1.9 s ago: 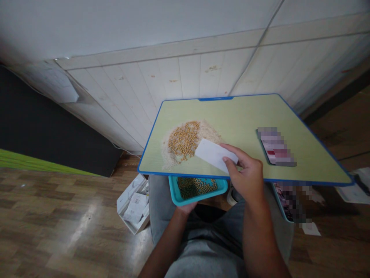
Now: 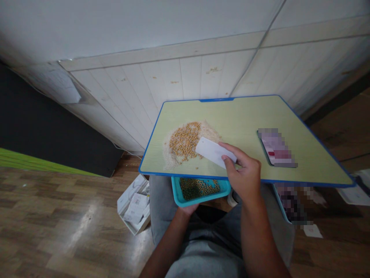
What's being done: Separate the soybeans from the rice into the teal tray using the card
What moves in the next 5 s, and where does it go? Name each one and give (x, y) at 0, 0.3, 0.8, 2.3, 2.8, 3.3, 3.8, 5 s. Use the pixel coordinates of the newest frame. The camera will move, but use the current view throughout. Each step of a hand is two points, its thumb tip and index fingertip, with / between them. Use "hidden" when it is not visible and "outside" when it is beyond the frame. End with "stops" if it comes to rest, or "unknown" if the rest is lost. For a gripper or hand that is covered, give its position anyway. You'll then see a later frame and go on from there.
white card: (216, 153) (214, 153) (212, 154) (207, 157) (205, 161) (203, 166) (202, 164) (201, 162)
right hand: (225, 156)/(218, 145) (223, 156)/(216, 145) (221, 156)/(214, 146) (215, 158)/(206, 150) (213, 161)/(204, 155) (212, 164)/(201, 158) (212, 163)/(201, 158) (211, 163)/(197, 155)

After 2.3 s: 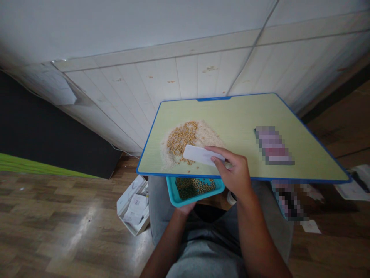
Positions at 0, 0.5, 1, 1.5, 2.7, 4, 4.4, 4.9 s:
white card: (204, 156) (203, 160) (200, 165) (199, 164) (199, 161) (201, 155) (206, 152) (211, 150)
right hand: (212, 157)/(203, 149) (211, 160)/(201, 154) (210, 163)/(199, 158) (209, 162)/(198, 157) (208, 163)/(195, 155) (209, 157)/(200, 147) (213, 155)/(205, 145) (219, 153)/(212, 142)

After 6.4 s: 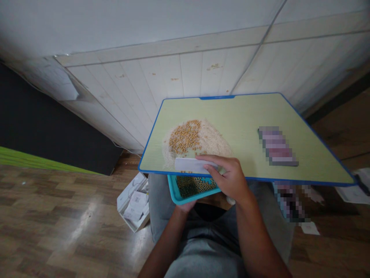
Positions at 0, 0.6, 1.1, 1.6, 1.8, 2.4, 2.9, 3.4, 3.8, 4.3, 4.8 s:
white card: (196, 165) (207, 160) (203, 161) (203, 160) (203, 160) (202, 159) (203, 156) (197, 162) (208, 148) (209, 144) (208, 146)
right hand: (205, 164)/(194, 159) (217, 160)/(209, 153) (213, 162)/(202, 153) (213, 161)/(202, 153) (213, 161)/(202, 153) (212, 161)/(200, 151) (212, 160)/(204, 146) (207, 165)/(195, 154) (216, 152)/(209, 140) (218, 147)/(209, 135) (217, 150)/(208, 138)

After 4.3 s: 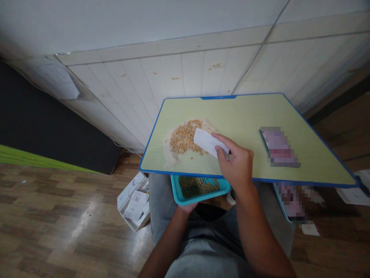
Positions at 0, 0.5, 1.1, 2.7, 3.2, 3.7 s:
white card: (211, 144) (209, 146) (201, 155) (186, 167) (168, 166) (173, 166)
teal plastic tray: (200, 188) (199, 188) (196, 188) (188, 187) (184, 187) (179, 187)
left hand: (184, 178)/(189, 172) (182, 176)/(188, 166) (183, 176)/(189, 167) (178, 177)/(181, 168) unknown
right hand: (219, 147)/(211, 135) (219, 150)/(210, 138) (210, 157)/(200, 148) (197, 166)/(185, 161) (179, 168)/(161, 161) (187, 167)/(168, 160)

